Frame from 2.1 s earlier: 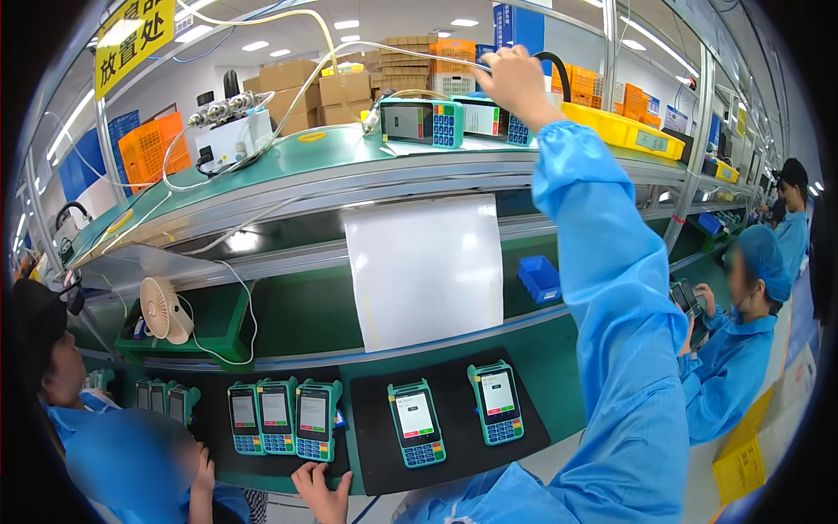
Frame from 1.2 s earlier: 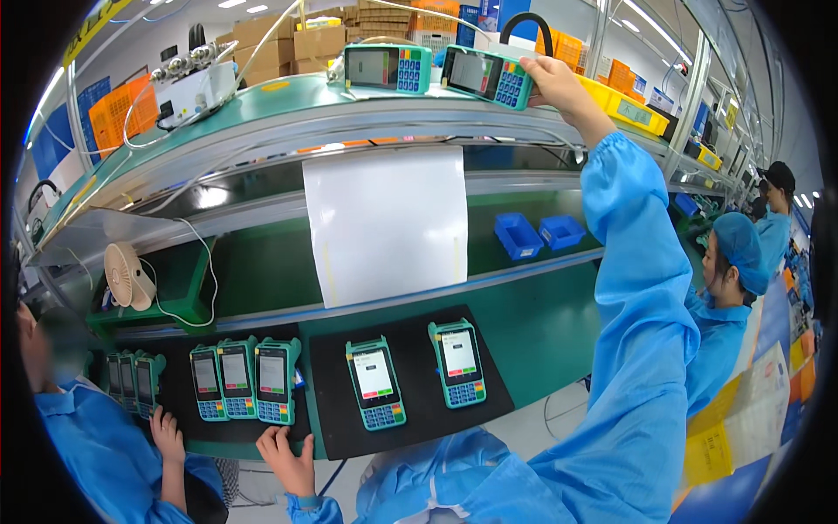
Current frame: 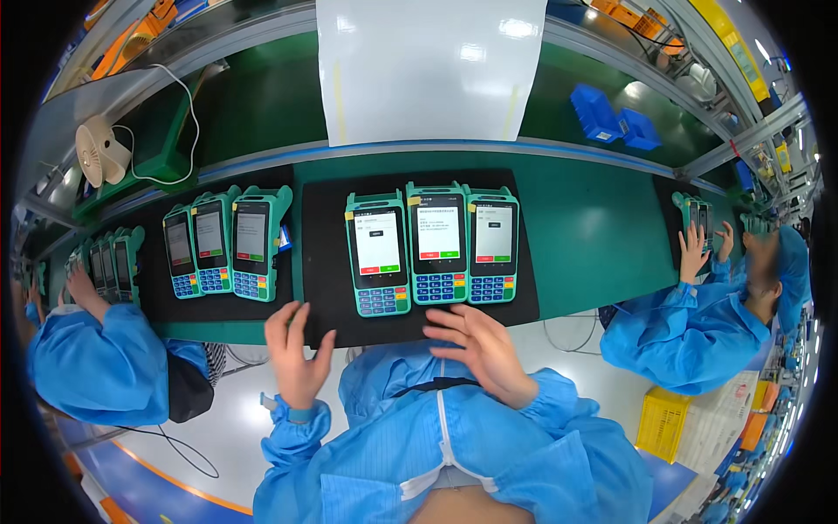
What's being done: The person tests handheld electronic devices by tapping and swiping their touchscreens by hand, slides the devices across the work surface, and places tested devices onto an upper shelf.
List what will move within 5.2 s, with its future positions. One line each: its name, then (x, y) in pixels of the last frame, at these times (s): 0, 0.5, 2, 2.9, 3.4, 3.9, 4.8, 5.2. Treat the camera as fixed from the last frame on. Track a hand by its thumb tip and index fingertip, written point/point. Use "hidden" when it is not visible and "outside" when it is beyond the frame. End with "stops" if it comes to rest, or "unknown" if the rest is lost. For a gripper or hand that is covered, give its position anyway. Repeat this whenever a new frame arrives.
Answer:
teal payment terminal: (437, 244) (426, 247) (559, 223) stops
teal payment terminal: (378, 254) (369, 256) (511, 235) stops
teal payment terminal: (492, 245) (487, 244) (612, 208) stops
black mat: (419, 257) (420, 256) (532, 243) stops
left hand: (327, 333)/(307, 307) (278, 322)/(276, 314) (258, 272)/(245, 258) (222, 268)/(208, 262) stops
right hand: (473, 310)/(450, 304) (518, 248)/(513, 249) (577, 221)/(568, 205) (579, 224)/(569, 210) (564, 258)/(554, 245) (559, 209)/(548, 195) (568, 240)/(558, 227) (570, 211)/(560, 199)

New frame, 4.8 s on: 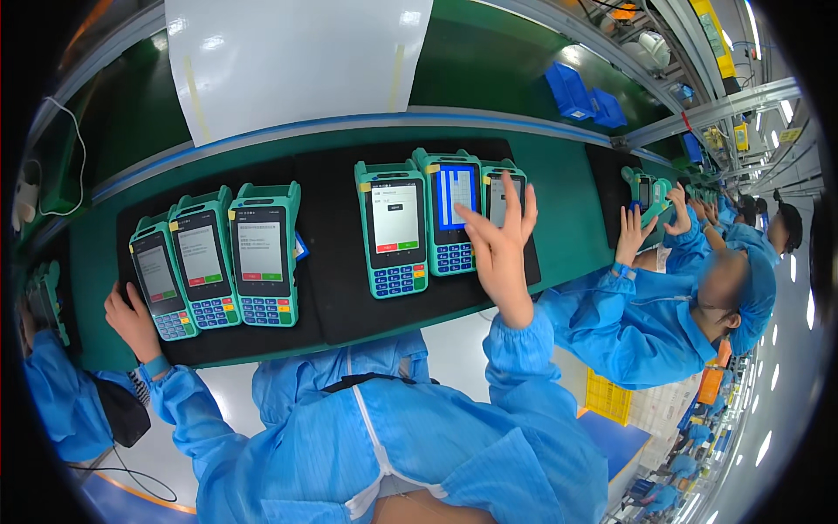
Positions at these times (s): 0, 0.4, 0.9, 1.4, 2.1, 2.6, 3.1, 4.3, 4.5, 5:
teal payment terminal: (160, 280) (160, 280) (160, 280) (160, 280) (160, 280) (257, 265) (244, 267) (242, 263) (235, 265) (235, 265)
teal payment terminal: (203, 262) (203, 262) (203, 262) (203, 262) (203, 262) (314, 249) (306, 250) stops
teal payment terminal: (264, 255) (264, 255) (264, 255) (264, 255) (419, 226) (375, 246) stops
black mat: (215, 265) (215, 265) (215, 265) (210, 263) (339, 244) (316, 253) stops
right hand: (471, 228)/(457, 213) (473, 194)/(460, 180) (480, 237)/(466, 222) (441, 230)/(427, 212) (465, 205)/(447, 185) (407, 240)/(404, 203) (390, 261)/(398, 205) (376, 312)/(421, 224) (384, 304)/(410, 233) (406, 282)/(398, 263)

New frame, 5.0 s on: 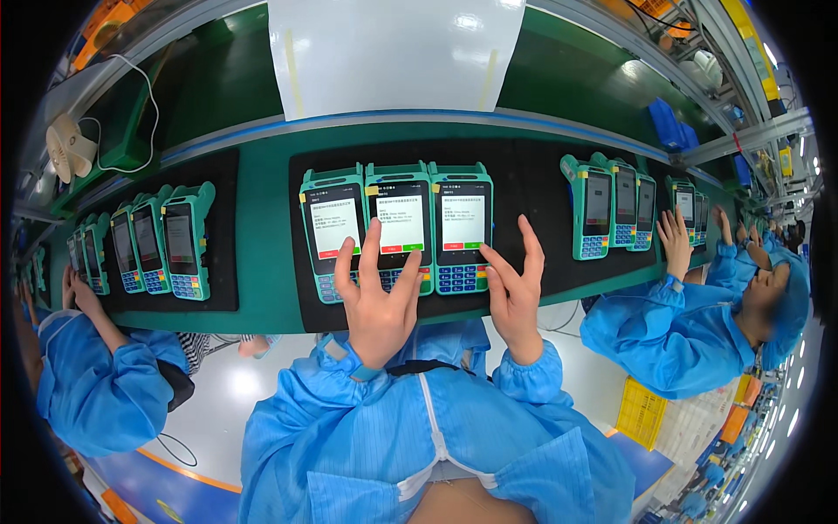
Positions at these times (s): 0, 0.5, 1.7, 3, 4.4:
left hand: (409, 280)/(415, 261) (367, 279)/(369, 261) (377, 242)/(383, 217) (417, 248)/(427, 225) (386, 235)/(399, 208)
right hand: (489, 270)/(483, 251) (482, 265)/(473, 247) (495, 238)/(483, 219) (461, 231)/(448, 212) (484, 220)/(469, 204)

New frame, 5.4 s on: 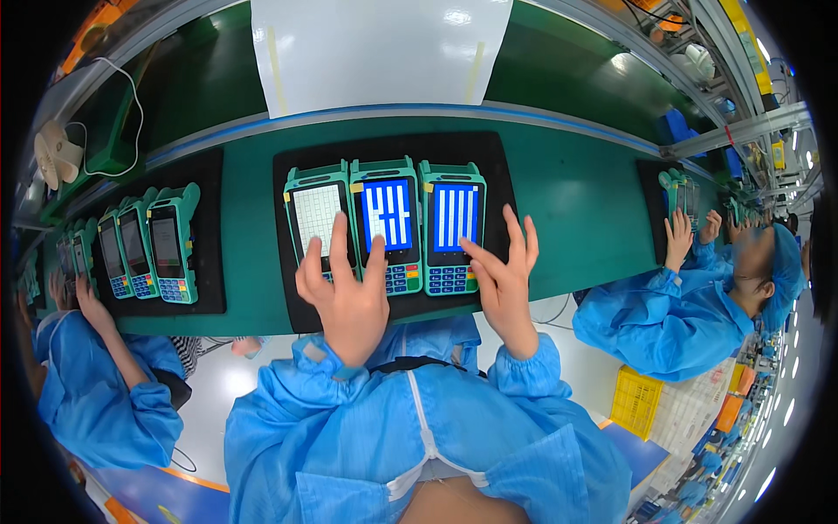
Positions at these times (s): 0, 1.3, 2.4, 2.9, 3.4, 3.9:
teal payment terminal: (321, 229) (325, 235) (462, 214) stops
teal payment terminal: (388, 227) (390, 228) (520, 213) stops
teal payment terminal: (453, 229) (455, 230) (563, 219) stops
black mat: (392, 231) (395, 231) (501, 221) stops
teal payment terminal: (113, 255) (113, 255) (113, 255) (142, 265) (203, 244) (207, 239)
teal payment terminal: (136, 249) (136, 249) (136, 249) (168, 248) (256, 240) (257, 236)
teal payment terminal: (170, 248) (170, 248) (170, 248) (203, 230) (325, 240) (325, 241)
black mat: (158, 244) (158, 244) (158, 244) (193, 241) (283, 236) (285, 232)
left hand: (369, 268)/(377, 246) (286, 246)/(282, 231) (216, 308)/(200, 302) (250, 286)/(254, 261) (377, 318)/(375, 306) (163, 243)/(157, 236)
right hand: (478, 263)/(463, 247) (515, 221)/(505, 202) (495, 246)/(481, 230) (463, 252)/(447, 237) (468, 216)/(453, 202) (472, 199)/(461, 185)

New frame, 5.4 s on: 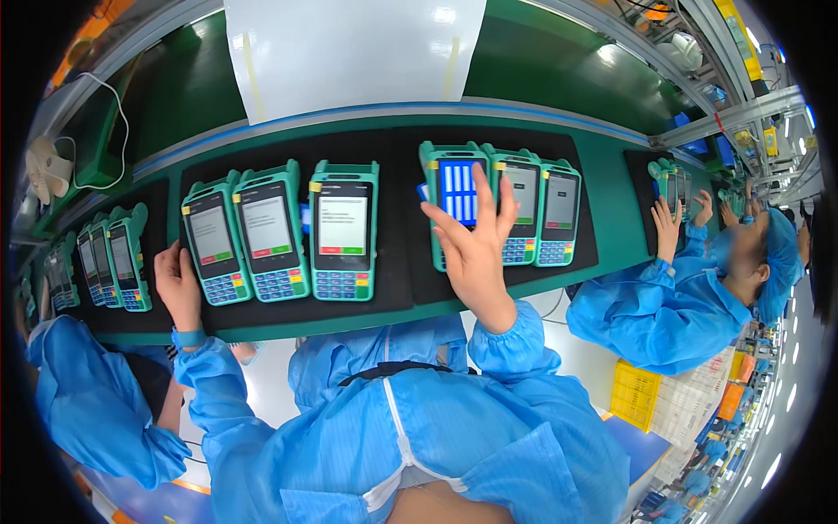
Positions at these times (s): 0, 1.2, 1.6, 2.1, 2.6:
teal payment terminal: (215, 241) (324, 232) stops
teal payment terminal: (271, 233) (388, 222) stops
teal payment terminal: (343, 232) (449, 218) stops
black mat: (291, 231) (386, 228) stops
left hand: (182, 251)/(179, 241) (326, 268)/(315, 237) (392, 291)/(395, 273) (395, 270)/(399, 248) (365, 281)/(366, 260)
right hand: (442, 231)/(427, 212) (488, 222)/(485, 189) (484, 257)/(475, 239) (472, 256)/(463, 237) (472, 258)/(463, 238)

